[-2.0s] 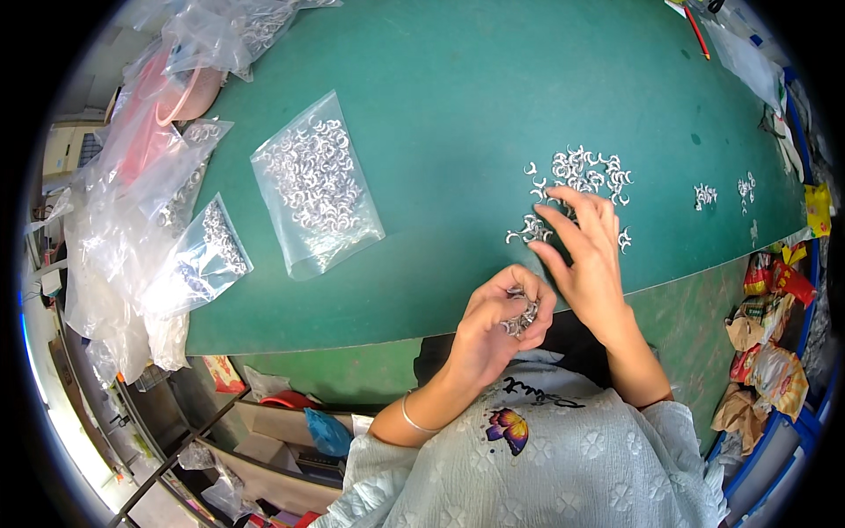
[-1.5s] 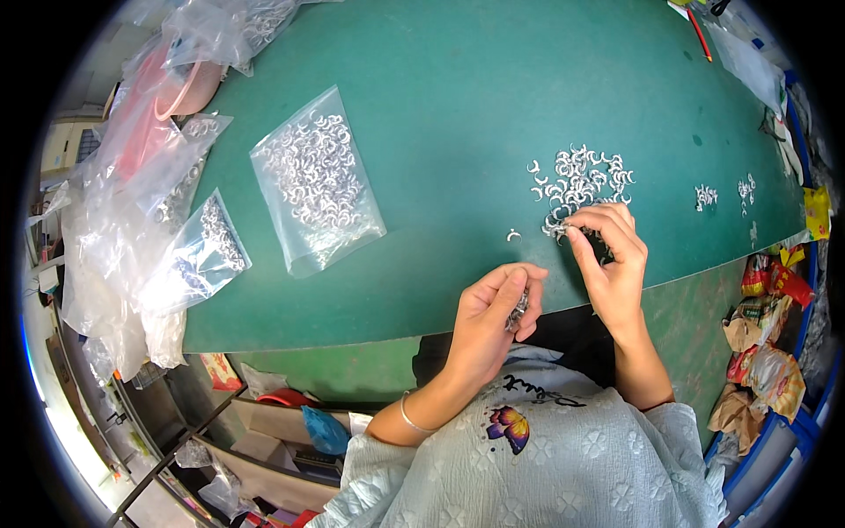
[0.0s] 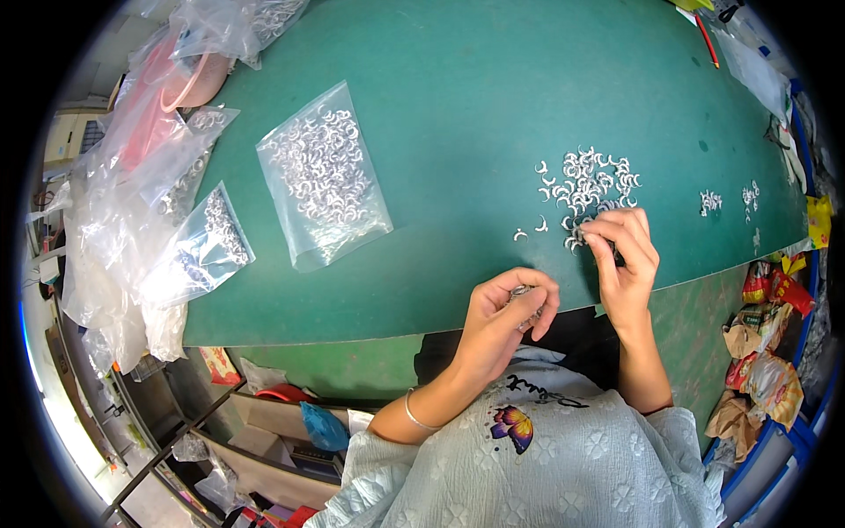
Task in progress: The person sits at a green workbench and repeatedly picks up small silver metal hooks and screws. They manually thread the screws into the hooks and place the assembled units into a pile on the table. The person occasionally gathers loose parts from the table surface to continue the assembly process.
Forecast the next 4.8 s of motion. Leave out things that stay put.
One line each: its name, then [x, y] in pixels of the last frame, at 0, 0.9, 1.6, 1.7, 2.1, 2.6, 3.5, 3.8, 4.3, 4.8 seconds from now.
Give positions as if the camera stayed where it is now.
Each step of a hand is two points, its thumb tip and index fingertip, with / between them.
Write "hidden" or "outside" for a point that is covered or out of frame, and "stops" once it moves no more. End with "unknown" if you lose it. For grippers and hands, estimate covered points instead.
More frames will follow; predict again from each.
handful of silver hooks: [527, 306] [522, 294] [519, 297] [514, 298] [507, 289] [514, 289] [530, 314] [529, 315] [530, 318] [520, 294]
large pile of loose silver hooks: [589, 193] [589, 193] [589, 193] [589, 193] [589, 193] [584, 192] [554, 197] stops
small silver hook: [581, 231] [561, 282] hidden hidden hidden hidden hidden hidden hidden hidden
small silver hook: hidden hidden hidden hidden hidden [649, 187] [649, 187] [649, 186] [658, 187] [637, 231]
left hand: [541, 289]/[554, 291] [554, 289]/[555, 276] [526, 276]/[537, 273] [524, 271]/[535, 274] [535, 276]/[539, 273] [536, 273]/[549, 267] [535, 267]/[554, 286] [534, 267]/[551, 292] [541, 273]/[554, 290] [553, 282]/[559, 273]
right hand: [588, 235]/[591, 229] [568, 287]/[576, 267] [568, 251]/[570, 240] [569, 249]/[574, 241] [570, 258]/[577, 239] [570, 255]/[592, 200] [634, 200]/[638, 194] [634, 195]/[641, 187] [640, 198]/[648, 191] [620, 241]/[626, 238]

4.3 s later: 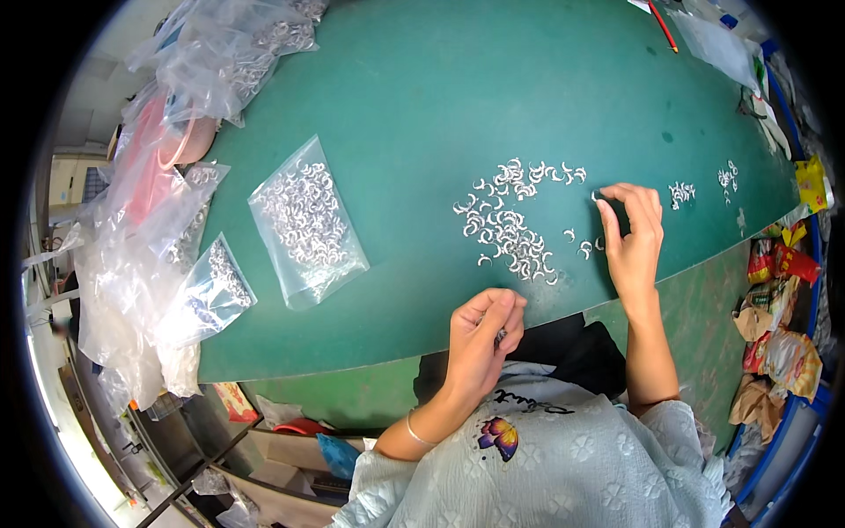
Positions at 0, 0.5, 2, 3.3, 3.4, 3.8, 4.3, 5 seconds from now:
handful of silver hooks: [499, 335] [489, 314] [517, 333] [525, 322] [524, 319] [525, 326] [524, 322] [527, 330]
small silver hook: [595, 195] [562, 245] [538, 324] hidden hidden hidden hidden hidden
small silver hook: [598, 244] [598, 244] [598, 244] [565, 315] hidden hidden hidden hidden
small silver hook: [585, 249] [585, 249] [585, 249] [585, 249] [585, 249] [577, 254] [559, 305] hidden
left hand: [504, 292]/[520, 307] [518, 300]/[525, 290] [529, 325]/[530, 323] [557, 318]/[556, 316] [552, 316]/[554, 315] [536, 310]/[548, 308] [556, 311]/[558, 297] [540, 304]/[542, 307]
right hand: [602, 205]/[608, 196] [580, 252]/[585, 247] [566, 308]/[573, 302] [576, 309]/[582, 292] [592, 281]/[595, 269] [589, 257]/[591, 248] [564, 302]/[565, 299] [579, 257]/[580, 246]

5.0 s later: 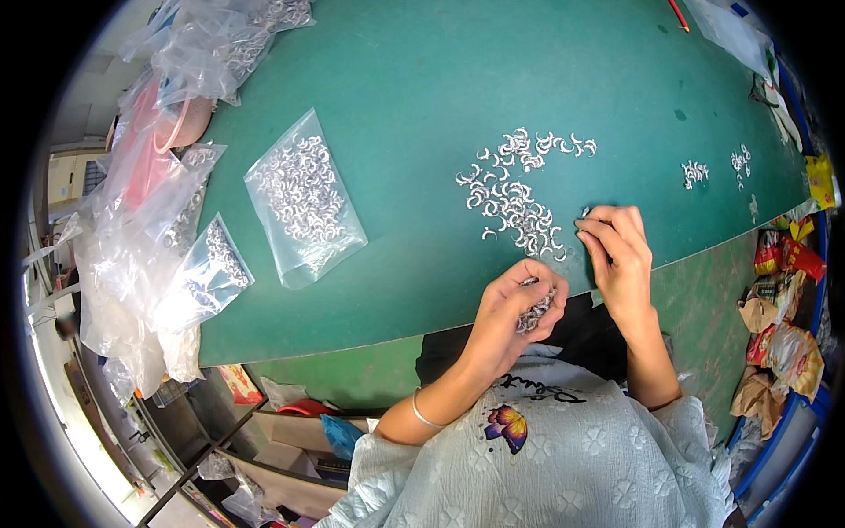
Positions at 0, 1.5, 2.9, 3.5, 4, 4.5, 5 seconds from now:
handful of silver hooks: [533, 309] [525, 296] [522, 294] [515, 303] [513, 292] [522, 300] [524, 305]
small silver hook: [578, 230] [570, 282] hidden hidden hidden hidden hidden
small silver hook: [585, 211] [585, 211] [562, 278] hidden hidden hidden hidden
small silver hook: hidden hidden hidden [557, 248] [571, 253] [567, 287] [568, 294]
left hand: [547, 282]/[550, 285] [562, 288]/[562, 276] [557, 288]/[557, 281] [536, 289]/[550, 290] [545, 285]/[550, 271] [559, 292]/[559, 286] [559, 301]/[555, 297]
right hand: [588, 233]/[589, 222] [574, 289]/[580, 275] [568, 282]/[575, 278] [565, 249]/[572, 240] [578, 260]/[582, 254] [572, 289]/[578, 269] [569, 299]/[574, 286]

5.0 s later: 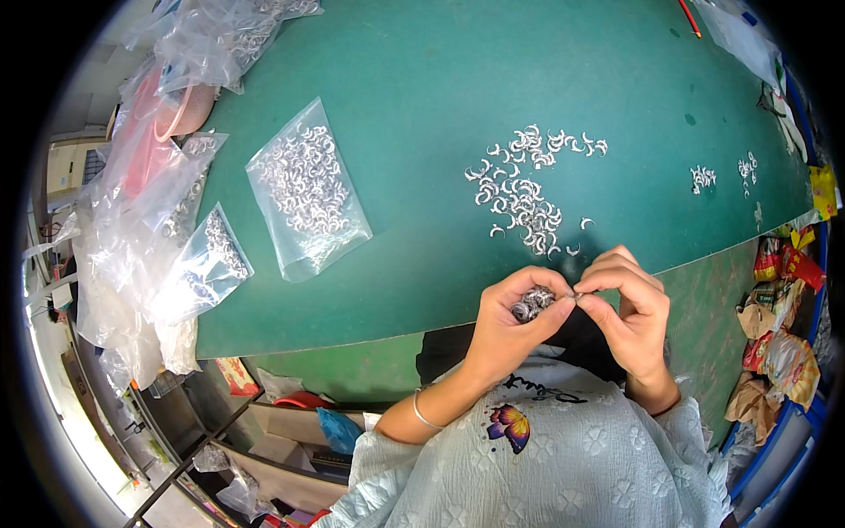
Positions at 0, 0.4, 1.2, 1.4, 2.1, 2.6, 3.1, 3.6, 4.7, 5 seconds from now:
small silver hook: [572, 251] [572, 251] [572, 283] [572, 286] [574, 296] hidden hidden hidden hidden hidden
small silver hook: [585, 222] [585, 222] [585, 222] [585, 222] [585, 222] [586, 219] [564, 283] [570, 288] hidden hidden
left hand: [568, 302]/[563, 298] [543, 299]/[549, 296] [563, 288]/[565, 276] [560, 291]/[565, 283] [562, 298]/[567, 294] [540, 273]/[560, 287] [563, 293]/[562, 277] [557, 290]/[563, 286] [531, 295]/[542, 297] [533, 274]/[548, 282]
right hand: [578, 301]/[583, 287] [593, 259]/[595, 242] [580, 289]/[588, 276] [576, 293]/[585, 281] [579, 294]/[587, 287] [590, 227]/[596, 217] [571, 284]/[575, 271] [568, 300]/[573, 276] [545, 231]/[540, 213] [553, 228]/[553, 220]

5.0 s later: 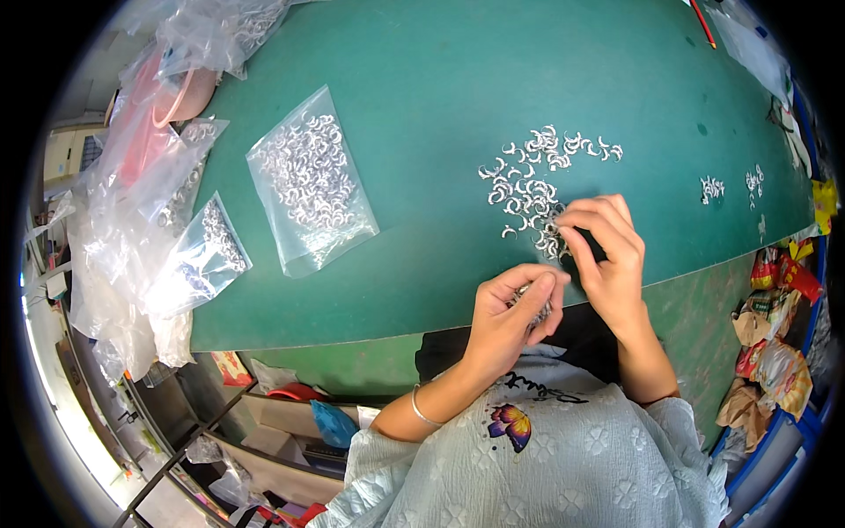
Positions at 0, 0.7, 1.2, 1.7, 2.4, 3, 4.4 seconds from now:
handful of silver hooks: [532, 304] [516, 286] [527, 290] [534, 316] [520, 289] [535, 294] [526, 309]
small silver hook: hidden [575, 242] [566, 276] hidden hidden hidden hidden
small silver hook: hidden hidden hidden hidden [582, 263] [578, 283] hidden
left hand: [544, 278]/[559, 286] [545, 270]/[553, 263] [554, 282]/[558, 272] [546, 282]/[557, 291] [550, 274]/[562, 263] [564, 287]/[572, 278] [518, 261]/[543, 295]
right hand: [565, 231]/[566, 224] [588, 245]/[588, 239] [575, 277]/[574, 268] [588, 266]/[593, 257] [589, 269]/[595, 265] [579, 295]/[592, 277] [580, 224]/[585, 211]

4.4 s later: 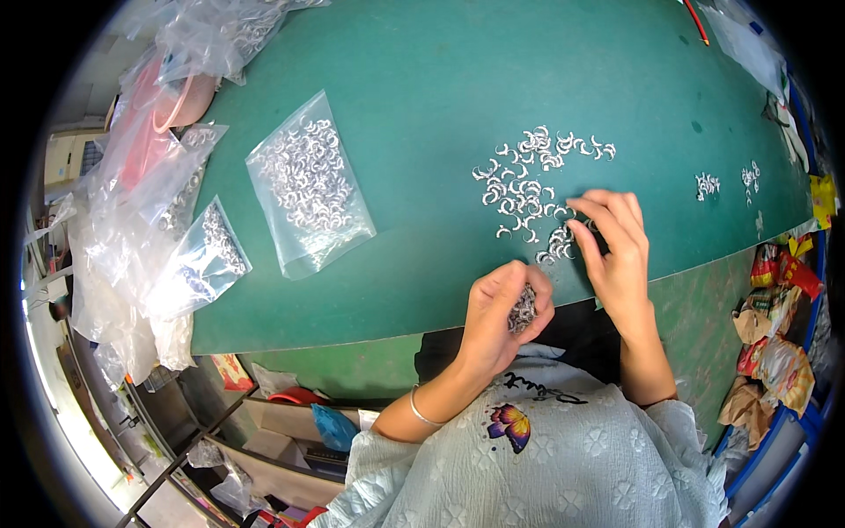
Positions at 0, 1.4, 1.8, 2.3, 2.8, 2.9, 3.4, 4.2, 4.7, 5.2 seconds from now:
handful of silver hooks: [522, 308] [513, 297] [506, 299] [502, 321] [499, 311] [510, 319] [517, 331] [519, 334] [511, 307] [549, 307]
large pile of loose silver hooks: [536, 193] [532, 198] [531, 223] [548, 221] stops
small silver hook: hidden hidden hidden [518, 154] [556, 291] [559, 304] [575, 322] [576, 320] [737, 183] hidden
left hand: [513, 260]/[538, 293] [499, 249]/[527, 287] [495, 250]/[523, 289] [495, 275]/[524, 300] [538, 296]/[540, 271] [550, 308]/[552, 284] [558, 321]/[564, 309] [561, 320]/[565, 308] [547, 298]/[548, 286] [580, 301]/[584, 292]
right hand: [575, 223]/[580, 209] [566, 201]/[564, 156] [573, 245]/[568, 227] [524, 161]/[529, 151] [562, 292]/[570, 272] [566, 307]/[581, 279] [579, 325]/[603, 305] [582, 325]/[591, 314] [739, 188]/[739, 188] [647, 217]/[650, 195]

